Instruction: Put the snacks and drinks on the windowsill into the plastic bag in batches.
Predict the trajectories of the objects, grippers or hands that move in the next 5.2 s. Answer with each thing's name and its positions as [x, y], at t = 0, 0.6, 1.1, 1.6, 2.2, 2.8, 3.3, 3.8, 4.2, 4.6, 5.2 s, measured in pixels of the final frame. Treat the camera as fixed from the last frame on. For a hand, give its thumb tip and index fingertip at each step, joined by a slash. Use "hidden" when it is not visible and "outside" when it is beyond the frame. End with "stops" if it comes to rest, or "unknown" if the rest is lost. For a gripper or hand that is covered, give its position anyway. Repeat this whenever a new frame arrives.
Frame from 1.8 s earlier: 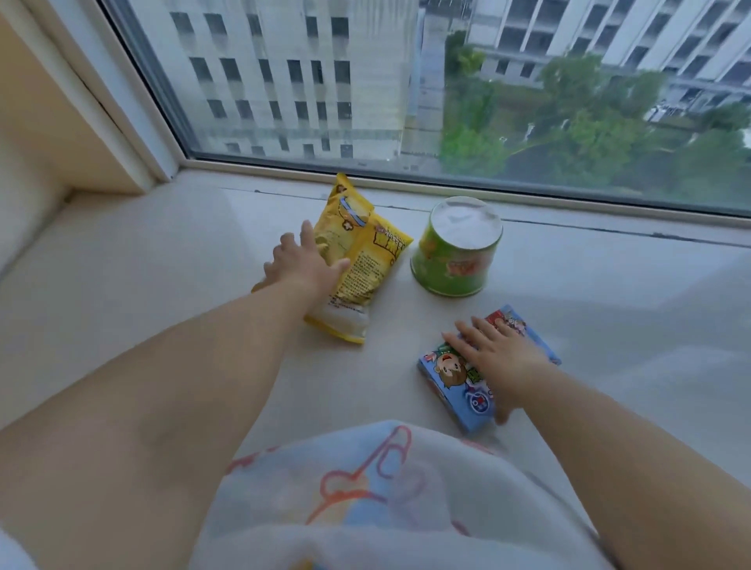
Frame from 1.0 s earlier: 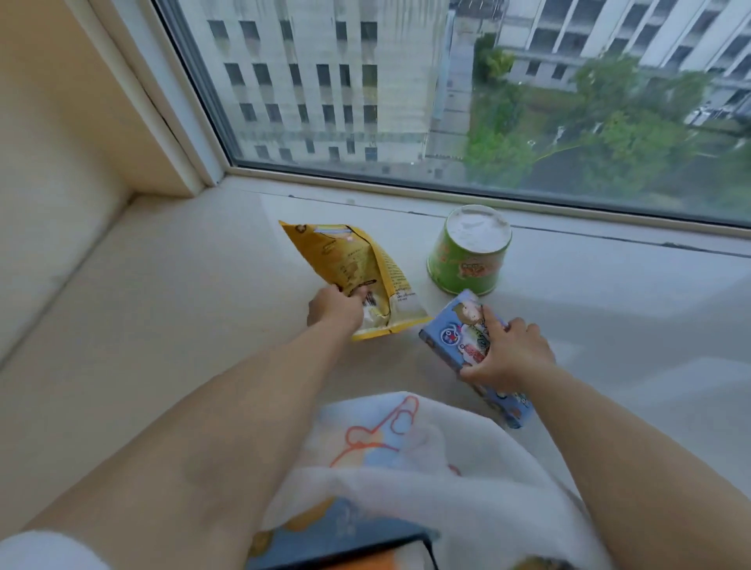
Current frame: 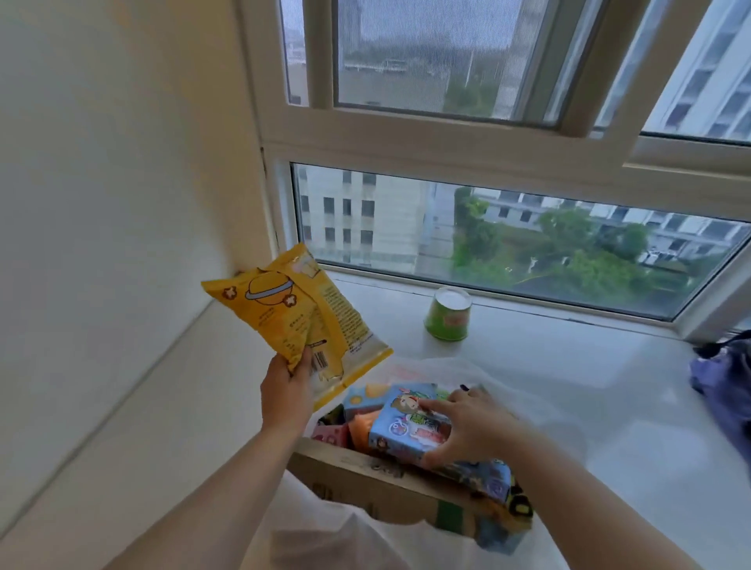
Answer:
yellow snack bag: [305, 323] [316, 331] [317, 323] [396, 322] [390, 426] [345, 387] [352, 383] [351, 419] [356, 411] [343, 391] [361, 416]
blue cartoon snack box: [432, 444] [399, 400] [392, 363] [402, 365] [419, 369] stops
white plastic bag: [405, 476] [405, 476] [405, 476] [405, 476] [403, 459] [385, 465] [409, 461] [407, 458] [401, 454] [402, 450] [385, 472]
left hand: [307, 344]/[309, 345] [300, 329]/[302, 347] [303, 318]/[309, 329] [385, 331]/[379, 341] [358, 412]/[362, 421] [301, 384]/[302, 388] [317, 385]/[316, 386] [370, 398]/[381, 372] [378, 353]/[362, 356] [343, 320]/[354, 325] [376, 385]/[364, 371]
right hand: [418, 458]/[417, 395] [398, 421]/[399, 380] [414, 362]/[424, 323] [426, 316]/[410, 318] [484, 375]/[498, 369] [474, 375]/[478, 374] [471, 334]/[471, 345] [478, 335]/[477, 348] [473, 336]/[474, 351] [473, 333]/[474, 348] [401, 358]/[400, 322]

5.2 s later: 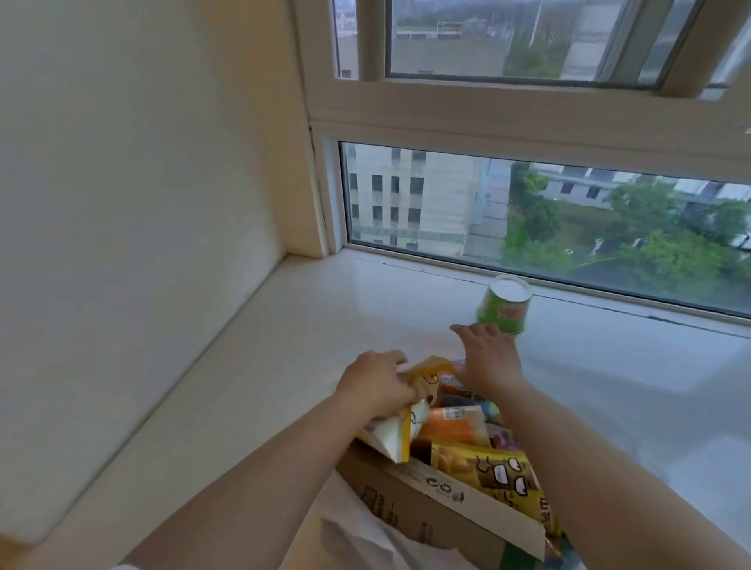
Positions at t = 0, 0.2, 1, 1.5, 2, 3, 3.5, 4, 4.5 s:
yellow snack bag: [405, 414] [398, 436] [346, 407] [353, 402] [465, 345] stops
green snack cup: [505, 306] [505, 306] [505, 306] [505, 306] [505, 306] [505, 306] [500, 305] [497, 305] [528, 257]
white plastic bag: [434, 482] [434, 482] [424, 457] [419, 467] [434, 466] [502, 363] [494, 361] [487, 363] [488, 365]
left hand: [423, 388]/[410, 372] [402, 392]/[391, 409] [387, 364]/[396, 356] [390, 407]/[403, 358] [440, 349]/[441, 325] [489, 300]/[465, 306] [489, 315]/[468, 316] [490, 310]/[468, 315] [484, 291]/[468, 305]
right hand: [450, 358]/[450, 319] [424, 350]/[422, 311] [405, 324]/[414, 339] [426, 317]/[424, 330] [468, 343]/[478, 330] [520, 284]/[524, 287] [492, 304]/[513, 277] [485, 299]/[511, 279] [526, 253]/[556, 229]

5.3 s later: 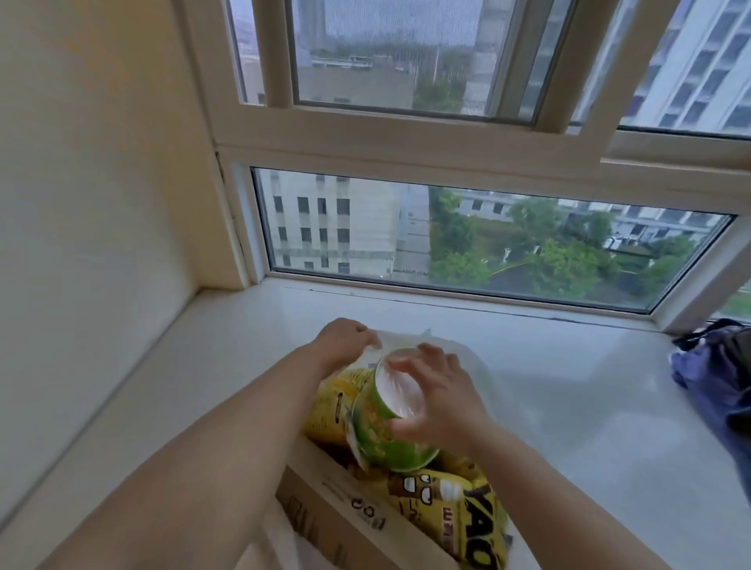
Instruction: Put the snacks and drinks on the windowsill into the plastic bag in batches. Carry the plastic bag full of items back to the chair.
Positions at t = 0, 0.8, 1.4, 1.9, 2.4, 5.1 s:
yellow snack bag: [338, 405] [338, 405] [338, 405] [338, 405] [346, 433] hidden
green snack cup: [394, 414] [380, 425] [443, 440] [443, 440] [464, 492] hidden
white plastic bag: [399, 458] [390, 516] [403, 532] [418, 528] outside hidden
left hand: [373, 333]/[380, 348] [294, 353]/[300, 374] [386, 366]/[369, 323] [388, 363]/[403, 383] [279, 277]/[306, 311] unknown
right hand: [385, 423]/[385, 356] [366, 433]/[393, 368] [549, 481]/[592, 496] [560, 441]/[546, 454] [546, 274]/[527, 308] unknown

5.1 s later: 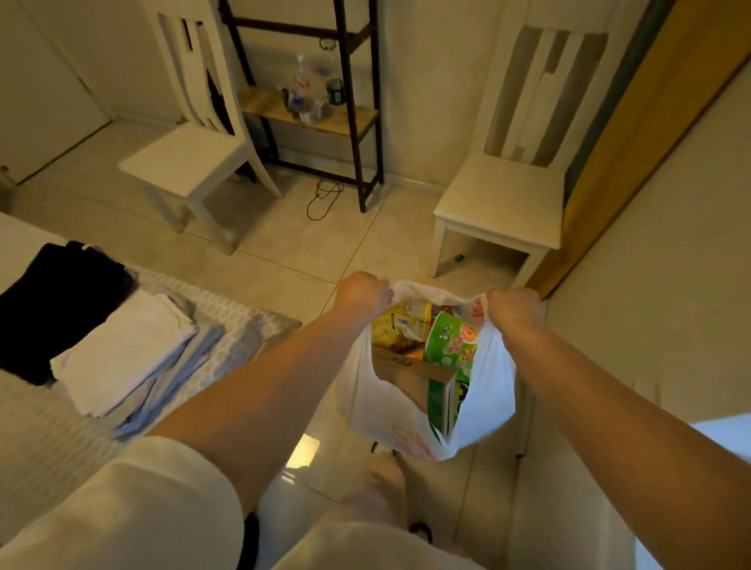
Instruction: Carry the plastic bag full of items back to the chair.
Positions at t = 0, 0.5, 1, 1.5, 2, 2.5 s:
yellow snack bag: [401, 326] [426, 253] [464, 182] [505, 97] [527, 64] [541, 70]
green snack cup: [453, 348] [467, 270] [498, 188] [537, 98] [554, 67] [568, 71]
white plastic bag: [425, 376] [442, 286] [488, 200] [523, 109] [534, 73] [551, 73]
left hand: [379, 281]/[384, 293] [403, 207]/[405, 207] [464, 112]/[461, 128] [515, 13]/[512, 29] outside/[534, 6] [544, 18]/[541, 31]

